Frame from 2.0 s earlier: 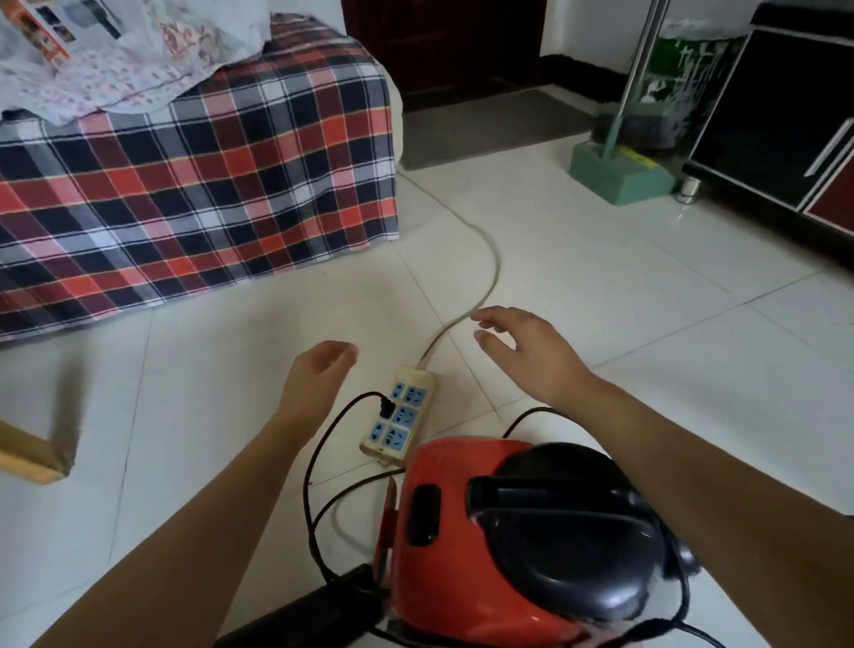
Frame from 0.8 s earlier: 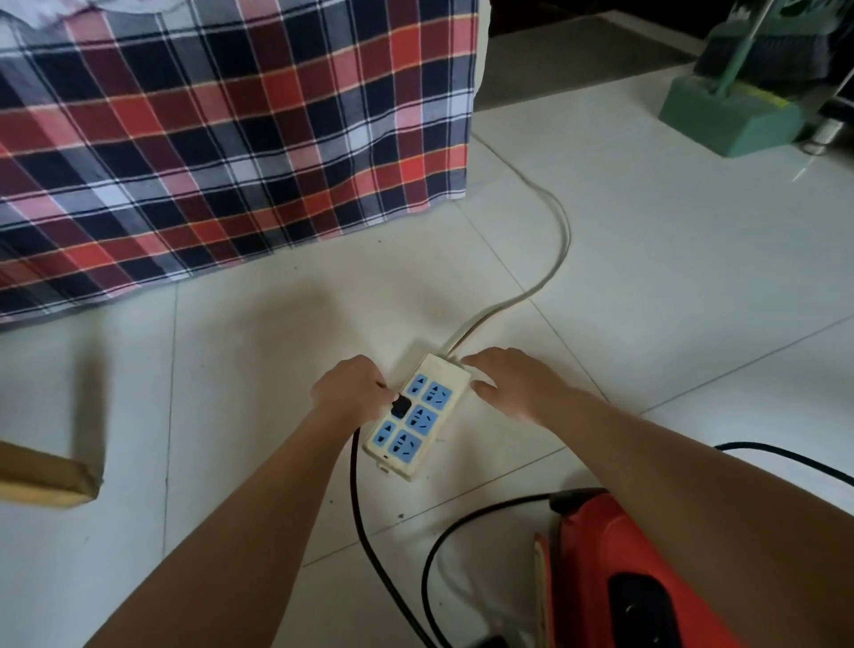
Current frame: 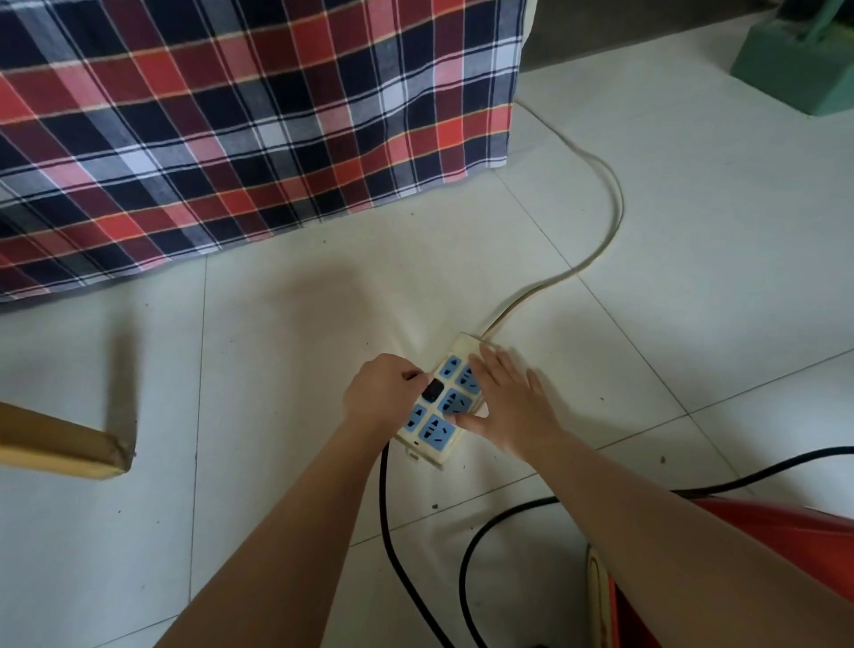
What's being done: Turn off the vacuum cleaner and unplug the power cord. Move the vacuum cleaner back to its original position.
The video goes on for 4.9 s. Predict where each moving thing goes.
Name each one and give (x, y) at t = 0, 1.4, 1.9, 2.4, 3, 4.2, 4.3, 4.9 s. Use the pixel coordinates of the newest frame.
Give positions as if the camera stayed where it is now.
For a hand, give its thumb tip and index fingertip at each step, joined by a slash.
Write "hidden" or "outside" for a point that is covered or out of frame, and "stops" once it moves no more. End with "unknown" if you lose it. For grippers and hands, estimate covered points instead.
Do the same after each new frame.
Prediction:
black power plug with cord: (432, 390) (430, 391) (406, 328) (409, 360) (491, 330) outside outside outside
left hand: (427, 370)/(429, 384) (415, 368)/(413, 396) (383, 317)/(387, 333) (387, 366)/(395, 370) (456, 358)/(466, 364) unknown
right hand: (446, 413)/(473, 347) (446, 420)/(468, 350) (445, 419)/(467, 350) (449, 405)/(458, 354) (611, 308)/(594, 261) unknown

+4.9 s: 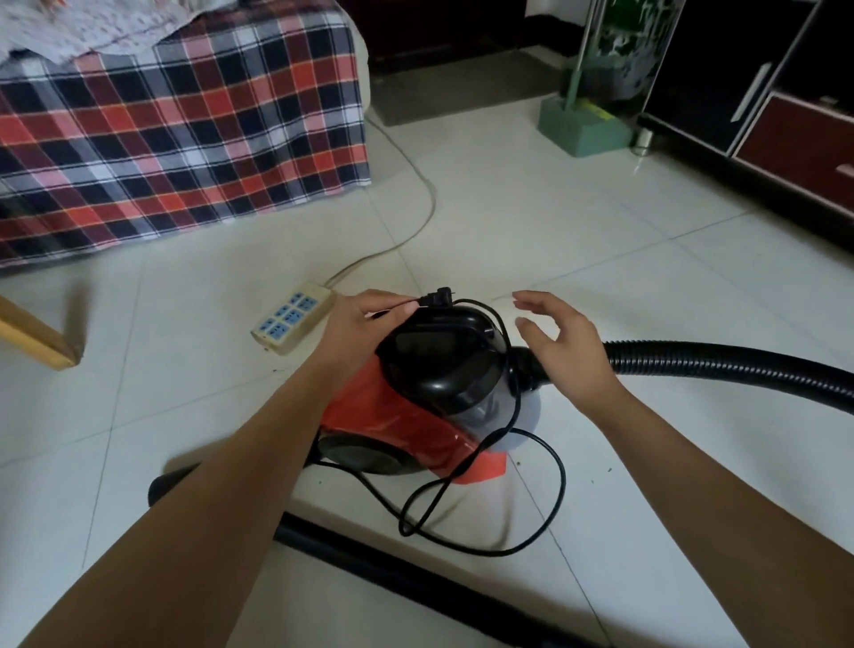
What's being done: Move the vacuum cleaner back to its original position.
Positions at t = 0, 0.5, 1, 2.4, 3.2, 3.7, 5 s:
red and black vacuum cleaner: (416, 394) (418, 391) (426, 380) (441, 367) (440, 369) (449, 375) (456, 388)
black power plug with cord: (439, 298) (438, 298) (439, 289) (443, 281) (443, 286) (442, 292) (459, 298)
black vacuum wand with hose and floor nozzle: (427, 588) (427, 588) (427, 588) (427, 588) (480, 577) (542, 543) (579, 499)
left hand: (412, 304)/(417, 293) (418, 330)/(421, 298) (432, 319)/(426, 291) (442, 304)/(435, 283) (443, 308)/(436, 284) (451, 314)/(442, 306) (483, 325)/(476, 330)
right hand: (518, 319)/(510, 296) (505, 354)/(510, 326) (502, 355)/(511, 325) (452, 494)/(455, 466) (466, 551)/(463, 527) (557, 512)/(530, 477) (555, 463)/(594, 459)

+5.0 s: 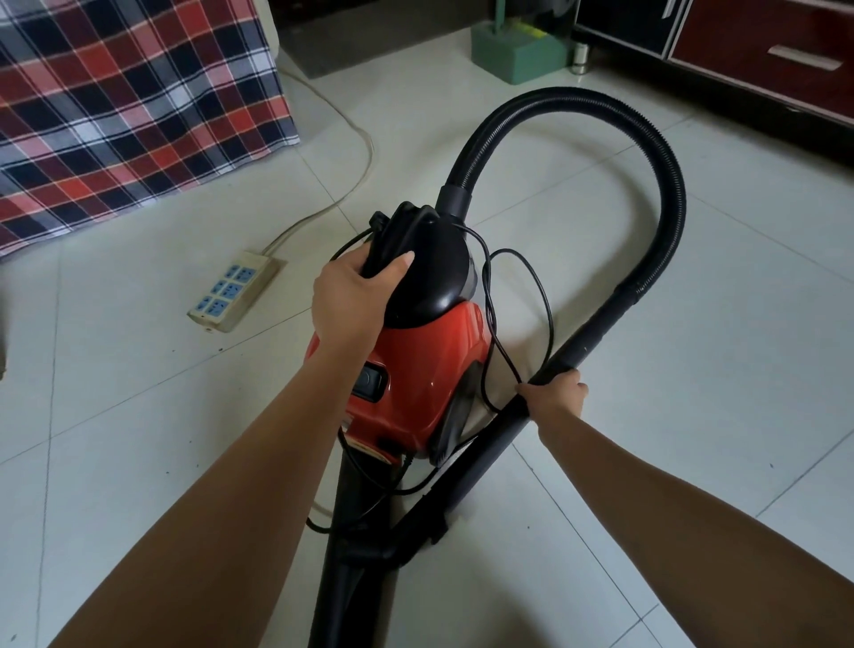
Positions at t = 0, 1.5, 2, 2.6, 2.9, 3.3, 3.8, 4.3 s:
red and black vacuum cleaner: (407, 331) (405, 326) (414, 325) (384, 240) outside hidden hidden hidden
black power plug with cord: (379, 222) (375, 218) (369, 222) (282, 129) outside hidden hidden hidden
black vacuum wand with hose and floor nozzle: (523, 405) (505, 361) (529, 355) (555, 210) hidden hidden hidden hidden
left hand: (409, 248)/(405, 256) (401, 242)/(405, 255) (408, 247)/(409, 246) (354, 165)/(353, 159) outside unknown
right hand: (518, 389)/(556, 379) (504, 345)/(535, 325) (519, 347)/(553, 321) (519, 284)/(555, 243) (564, 25)/outside unknown

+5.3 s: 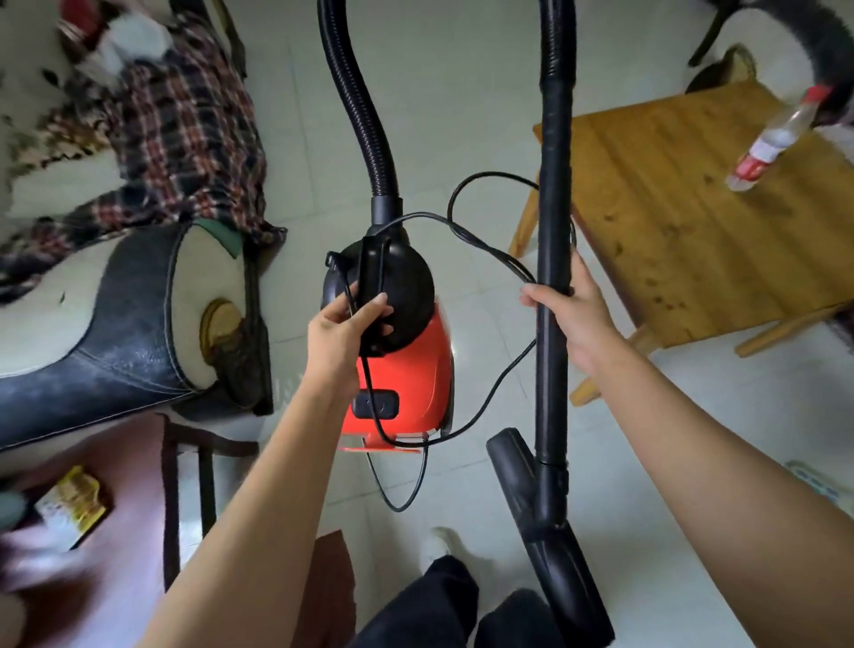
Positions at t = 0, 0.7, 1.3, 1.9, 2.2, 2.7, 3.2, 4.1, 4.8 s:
red and black vacuum cleaner: (394, 341) (391, 168) (376, 47) outside outside outside outside outside outside
black power plug with cord: (335, 261) (330, 99) outside outside outside outside outside outside outside
black vacuum wand with hose and floor nozzle: (552, 321) (512, 136) (479, 26) outside outside outside outside outside outside
left hand: (383, 298)/(380, 290) (365, 129)/(366, 126) (360, 16)/(360, 9) outside outside outside outside outside outside
right hand: (523, 289)/(547, 244) (485, 121)/(502, 84) (457, 14)/outside outside outside outside outside outside outside

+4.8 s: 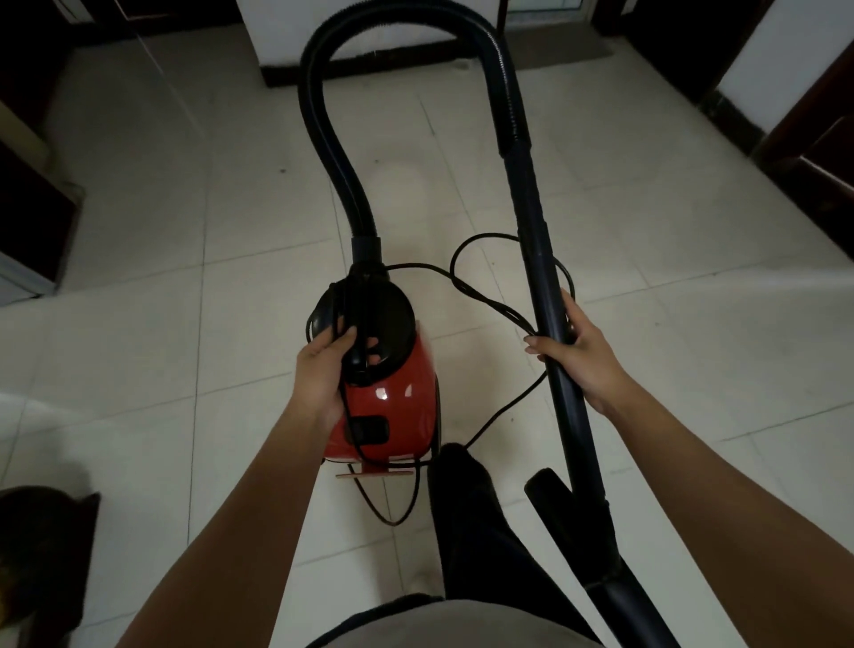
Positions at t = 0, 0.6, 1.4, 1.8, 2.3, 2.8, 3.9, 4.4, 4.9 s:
red and black vacuum cleaner: (379, 374) (377, 181) (346, 54) (359, 2) outside outside outside outside outside
black power plug with cord: (336, 290) (336, 120) hidden hidden hidden hidden hidden hidden hidden
black vacuum wand with hose and floor nozzle: (556, 354) (500, 155) (440, 40) outside outside outside outside outside outside
left hand: (356, 333)/(362, 319) (354, 149)/(357, 143) (333, 27)/(336, 30) outside outside outside outside outside outside
right hand: (524, 341)/(542, 284) (474, 150)/(483, 113) (422, 33)/(437, 13) outside outside outside outside outside outside

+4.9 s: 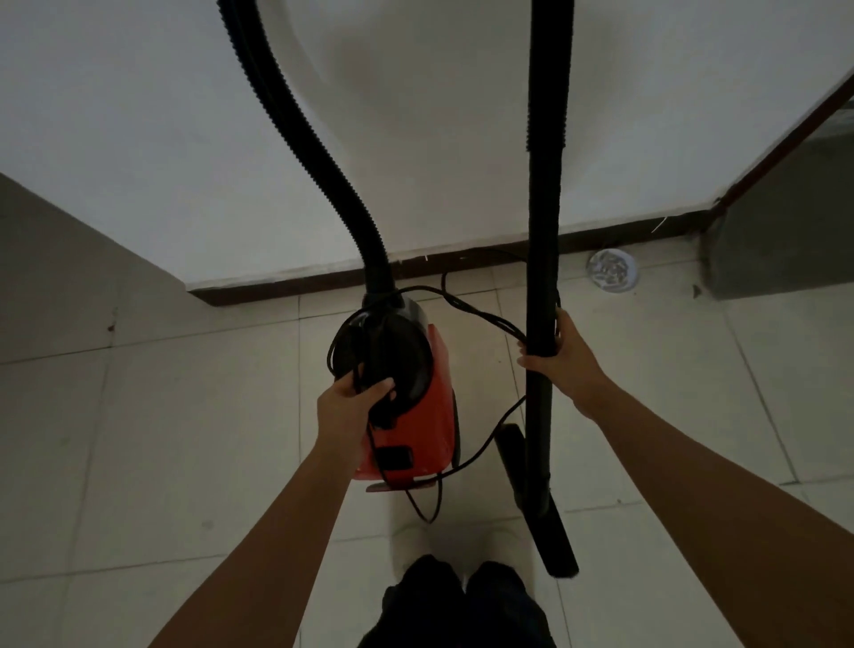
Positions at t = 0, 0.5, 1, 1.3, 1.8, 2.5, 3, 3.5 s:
red and black vacuum cleaner: (400, 398) (396, 375) (400, 368) stops
black vacuum wand with hose and floor nozzle: (540, 341) (478, 300) (462, 284) (464, 283) (465, 286) (461, 286) stops
left hand: (392, 382)/(387, 364) (390, 356)/(385, 345) (395, 345)/(392, 338) (400, 336)/(398, 330) (399, 337)/(395, 330) (399, 337)/(394, 329) (397, 336)/(395, 333) (393, 333)/(397, 339)
right hand: (517, 362)/(538, 311) (465, 316)/(477, 275) (449, 295)/(458, 260) (449, 292)/(461, 263) (448, 297)/(460, 275) stops

